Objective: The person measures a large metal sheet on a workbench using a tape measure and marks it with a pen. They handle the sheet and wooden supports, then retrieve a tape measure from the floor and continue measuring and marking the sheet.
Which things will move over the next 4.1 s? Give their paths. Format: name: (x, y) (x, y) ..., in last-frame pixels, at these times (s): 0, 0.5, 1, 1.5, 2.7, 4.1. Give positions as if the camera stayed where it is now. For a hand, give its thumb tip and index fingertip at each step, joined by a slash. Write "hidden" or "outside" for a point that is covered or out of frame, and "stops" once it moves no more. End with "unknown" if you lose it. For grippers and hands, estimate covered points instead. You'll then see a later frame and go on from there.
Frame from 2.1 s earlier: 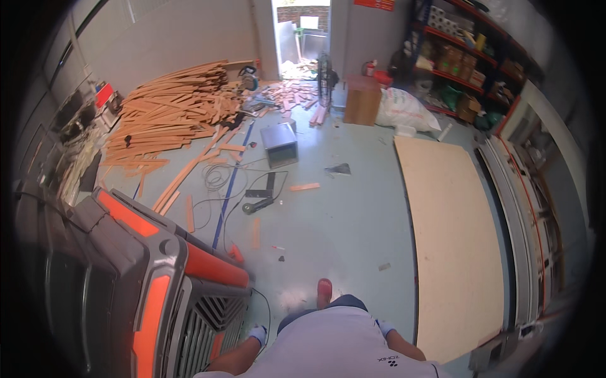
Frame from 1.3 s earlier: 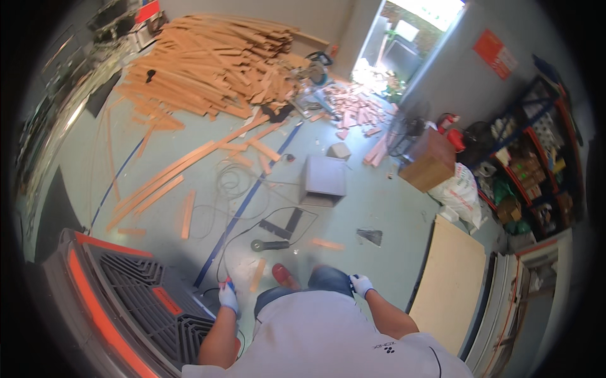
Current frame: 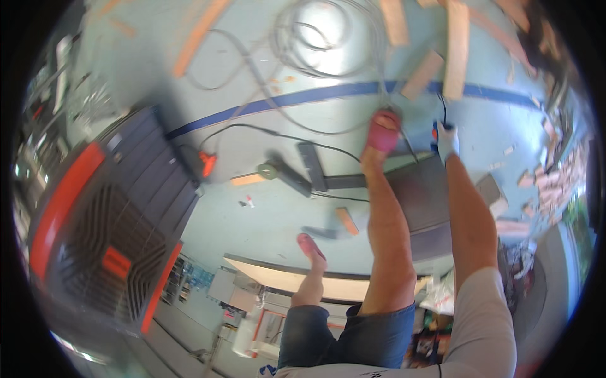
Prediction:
tape measure: (437, 138) (399, 194) (297, 247) hidden hidden hidden
left hand: (264, 358)/(271, 357) (320, 321)/(322, 318) (305, 299)/(307, 297) (248, 296)/(250, 292) (178, 261)/(180, 259) (136, 231)/(138, 228)
right hand: (436, 122)/(442, 125) (389, 184)/(401, 179) (270, 250)/(285, 241) (206, 250)/(214, 247) (145, 232)/(149, 232) (112, 207)/(114, 206)

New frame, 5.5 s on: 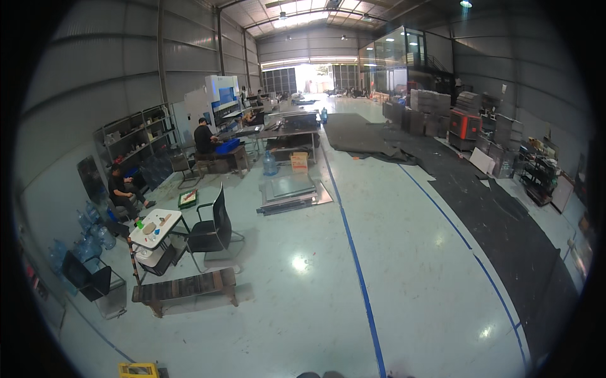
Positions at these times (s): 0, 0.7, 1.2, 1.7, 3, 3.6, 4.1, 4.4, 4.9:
tape measure: hidden hidden hidden hidden (351, 144) (351, 136) (347, 131) (342, 128) (341, 130)
left hand: (268, 375)/outside (290, 273)/(293, 278) (310, 244)/(312, 249) (317, 217)/(319, 222) (350, 143)/(351, 145) (350, 134)/(350, 136) (344, 130)/(345, 133) (338, 127)/(338, 129) (300, 141)/(302, 143)
right hand: (384, 373)/outside (375, 295)/(374, 301) (382, 254)/(384, 257) (376, 210)/(378, 212) (352, 142)/(351, 144) (351, 135)/(350, 136) (345, 128)/(345, 131) (342, 127)/(341, 129) (340, 130)/(340, 131)

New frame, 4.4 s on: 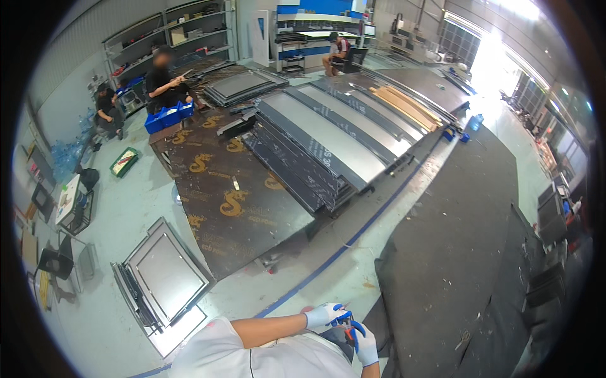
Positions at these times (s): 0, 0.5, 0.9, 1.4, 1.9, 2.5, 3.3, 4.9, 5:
tape measure: (347, 331) (376, 305) (367, 315) (369, 282) (411, 221) (428, 188) (401, 162) hidden hidden
utility knife: (236, 184) (236, 184) hidden hidden hidden hidden (406, 162) (401, 170) (399, 169)
marker pen: hidden (234, 219) hidden hidden hidden hidden (392, 156) (379, 157) (378, 156)
left hand: (347, 313)/(343, 316) (238, 219)/(241, 225) (233, 191)/(223, 192) (257, 211)/(255, 212) (408, 210)/(413, 217) (429, 182)/(429, 187) (398, 157)/(393, 156) (383, 156)/(371, 154) (383, 156)/(370, 154)
right hand: (354, 330)/(351, 326) (376, 299)/(373, 299) (367, 309)/(363, 310) (368, 278)/(365, 280) (421, 217)/(416, 222) (434, 185)/(433, 184) (410, 161)/(411, 166) (401, 171)/(401, 175) (400, 171)/(401, 174)

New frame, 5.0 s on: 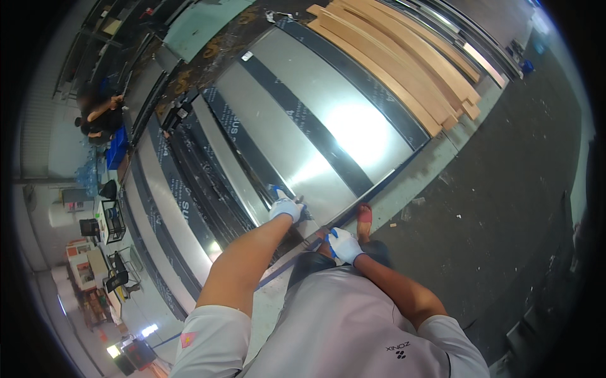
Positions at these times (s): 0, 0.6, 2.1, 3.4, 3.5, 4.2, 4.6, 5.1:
utility knife: (329, 232) (379, 193) hidden (380, 147) (380, 147) (380, 147) (378, 146) (371, 167)
marker pen: (298, 198) (303, 183) (334, 161) hidden hidden hidden hidden hidden
long metal strip with black film: (303, 115) (303, 115) (301, 119) (276, 122) (275, 123) (291, 125) stops
left hand: (302, 205)/(285, 192) (307, 191)/(297, 186) (355, 163)/(338, 175) (331, 208)/(319, 209) (337, 211)/(324, 207) (349, 197)/(338, 190) (309, 219)/(297, 223) (299, 214)/(296, 215)
right hand: (330, 236)/(332, 239) (381, 195)/(381, 201) (362, 199)/(363, 199) (337, 201)/(340, 191) (338, 202)/(341, 191) (369, 166)/(371, 159) (382, 152)/(385, 145) (376, 177)/(378, 175)

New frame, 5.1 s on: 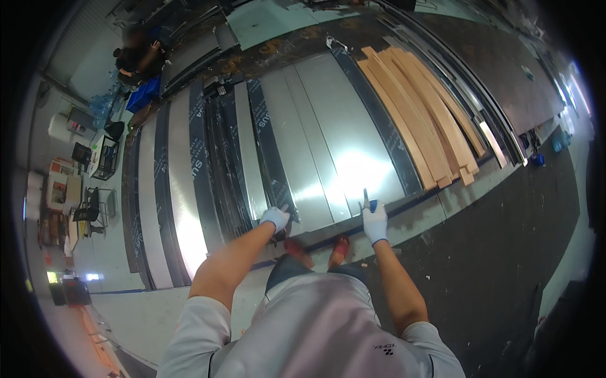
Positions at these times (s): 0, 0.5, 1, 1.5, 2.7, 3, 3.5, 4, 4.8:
utility knife: (365, 198) (315, 241) (304, 243) (296, 241) (295, 239) (314, 232) (306, 215) (305, 206) (352, 208)
left hand: (287, 218)/(284, 218) (302, 212)/(290, 212) (300, 212)/(288, 213) (303, 213)/(285, 215) (290, 207)/(285, 205) (292, 205)/(286, 195) (292, 208)/(292, 212) (293, 201)/(289, 209) (320, 208)/(319, 208)
right hand: (366, 208)/(369, 207) (320, 251)/(314, 238) (306, 248)/(310, 253) (295, 243)/(295, 248) (297, 240)/(292, 245) (315, 236)/(308, 239) (306, 214)/(307, 217) (306, 209)/(304, 213) (350, 215)/(349, 213)

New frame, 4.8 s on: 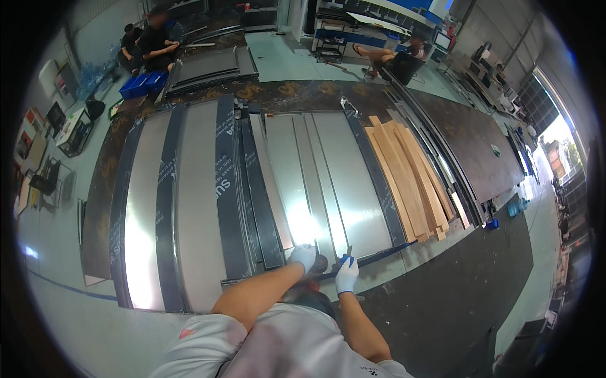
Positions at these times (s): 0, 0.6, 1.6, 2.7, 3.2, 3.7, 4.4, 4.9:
tape measure: hidden hidden (329, 254) (333, 256) (337, 252) (340, 252) (343, 255) (351, 250)
utility knife: (348, 252) (328, 240) hidden hidden hidden hidden hidden hidden
long metal strip with black film: (268, 184) (269, 185) (267, 173) (264, 170) (261, 171) (252, 179) (254, 187) (254, 187)
left hand: (315, 250)/(312, 250) (286, 250)/(280, 253) (292, 233)/(269, 219) (273, 225)/(262, 222) (277, 236)/(264, 230) (268, 243)/(257, 236) (308, 276)/(304, 271) (305, 272)/(299, 269)
right hand: (347, 258)/(344, 257) (331, 243)/(334, 237) (330, 250)/(326, 251) (337, 250)/(335, 250) (341, 251)/(337, 252) (344, 249)/(339, 252) (347, 249)/(345, 249) (354, 246)/(351, 247)

